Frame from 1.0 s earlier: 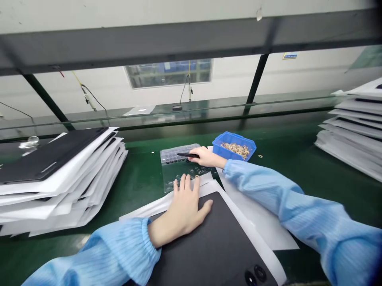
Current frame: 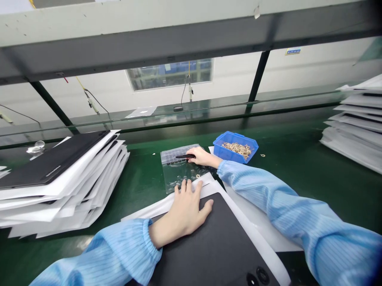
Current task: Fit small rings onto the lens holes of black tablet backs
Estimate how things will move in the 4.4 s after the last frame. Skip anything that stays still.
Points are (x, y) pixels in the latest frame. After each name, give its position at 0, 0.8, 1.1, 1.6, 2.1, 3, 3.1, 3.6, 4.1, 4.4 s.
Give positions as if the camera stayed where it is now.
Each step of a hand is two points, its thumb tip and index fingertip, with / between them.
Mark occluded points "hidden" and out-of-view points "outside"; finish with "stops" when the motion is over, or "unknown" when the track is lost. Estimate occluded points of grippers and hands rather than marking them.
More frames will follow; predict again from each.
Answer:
black tweezers: (187, 156) (279, 245) (277, 250) (279, 280) outside outside outside (330, 277) (331, 279) (327, 270)
left hand: (211, 200)/(201, 182) (208, 198)/(201, 181) (208, 198)/(201, 182) (209, 197)/(201, 181) outside outside/(267, 284) outside/(266, 283) outside/(266, 282) outside/(266, 282) outside
right hand: (185, 161)/(184, 157) (261, 265)/(263, 268) (268, 275)/(266, 276) (270, 277)/outside (280, 263)/(283, 267) (274, 269)/(286, 284) (274, 269)/(286, 284) (277, 268)/(282, 269) (275, 274)/(278, 269) (279, 272)/(278, 264)

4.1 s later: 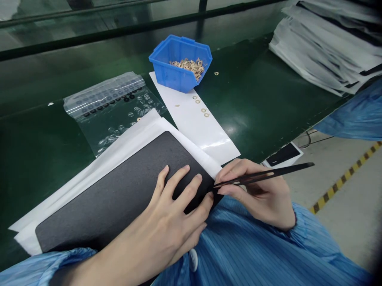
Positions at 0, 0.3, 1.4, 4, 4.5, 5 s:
black tweezers: (263, 176) (262, 171) (156, 65) (171, 102) (184, 73) (221, 90)
left hand: (199, 217)/(213, 195) (199, 221)/(216, 204) (197, 208)/(208, 184) unknown
right hand: (220, 188)/(222, 186) (223, 187)/(223, 182) (144, 87)/(152, 92) (159, 110)/(176, 117) (161, 71)/(173, 103) (206, 88)/(211, 95)

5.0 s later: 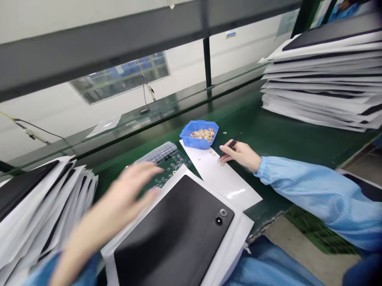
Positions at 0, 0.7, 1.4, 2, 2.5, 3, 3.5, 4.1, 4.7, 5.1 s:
black tweezers: (229, 148) (233, 147) (246, 189) (245, 188) (261, 198) (264, 199) (267, 203) (244, 179) (202, 119) (173, 144)
small tan ring: hidden (220, 161) (225, 211) (225, 211) (226, 212) (225, 212) (226, 213) (221, 198) hidden hidden
right hand: (218, 148)/(223, 151) (220, 146)/(226, 150) (235, 186)/(238, 194) (235, 187)/(239, 196) (244, 201)/(241, 200) (245, 203)/(243, 200) (241, 209)/(241, 205) (228, 183)/(230, 189) (198, 122)/(198, 121) (172, 146)/(175, 147)

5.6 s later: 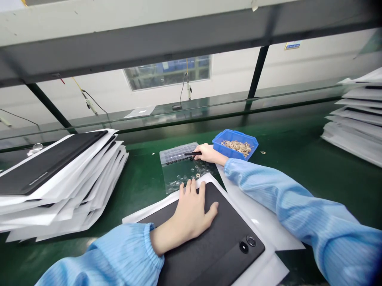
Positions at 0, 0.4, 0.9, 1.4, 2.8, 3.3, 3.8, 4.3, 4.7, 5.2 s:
black tweezers: (192, 153) (191, 153) (206, 154) (266, 222) (309, 243) (304, 236) (298, 230) (298, 230) (299, 230) (289, 222)
left hand: (215, 202)/(204, 182) (215, 203)/(204, 183) (215, 202)/(204, 183) (214, 201)/(204, 183) (236, 244)/(249, 235) (237, 243)/(248, 237) stops
right hand: (192, 158)/(191, 154) (191, 158)/(190, 154) (206, 164)/(205, 164) (251, 235)/(253, 240) (263, 232)/(270, 236) (259, 229)/(266, 235) (257, 230)/(263, 236) (256, 227)/(265, 236) (255, 228)/(264, 237) (255, 226)/(262, 232)

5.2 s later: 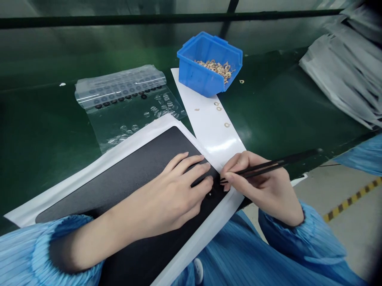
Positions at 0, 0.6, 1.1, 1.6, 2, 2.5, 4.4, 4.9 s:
black tweezers: (269, 167) (268, 170) (268, 165) (297, 145) (177, 61) (187, 70) (222, 86) (220, 88)
left hand: (204, 194)/(213, 184) (203, 193)/(213, 184) (203, 194)/(212, 185) (202, 194)/(211, 183) (202, 196)/(211, 184) (197, 192)/(206, 179) unknown
right hand: (224, 174)/(232, 180) (223, 182)/(227, 180) (228, 179)/(228, 177) (238, 158)/(242, 160) (156, 85)/(163, 90) (168, 88)/(177, 102) (207, 74)/(208, 111) (203, 72)/(205, 111)

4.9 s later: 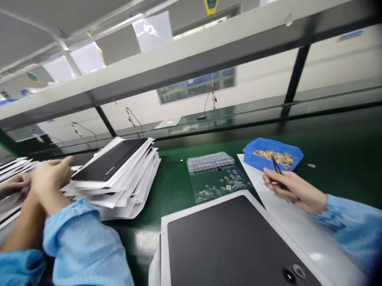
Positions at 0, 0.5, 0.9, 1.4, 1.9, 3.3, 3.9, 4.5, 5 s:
black tweezers: (279, 173) (317, 174) (315, 172) (321, 177) (354, 254) outside outside outside (297, 138)
small tan ring: (288, 185) (288, 185) (288, 185) (286, 188) (301, 270) (297, 283) (300, 277) (307, 281) hidden
right hand: (265, 166)/(271, 185) (288, 172)/(297, 177) (294, 171)/(305, 175) (296, 176)/(306, 183) (321, 240)/(327, 255) (336, 259)/(341, 263) (331, 266)/(336, 260) (352, 274)/(351, 272) (287, 142)/(291, 142)

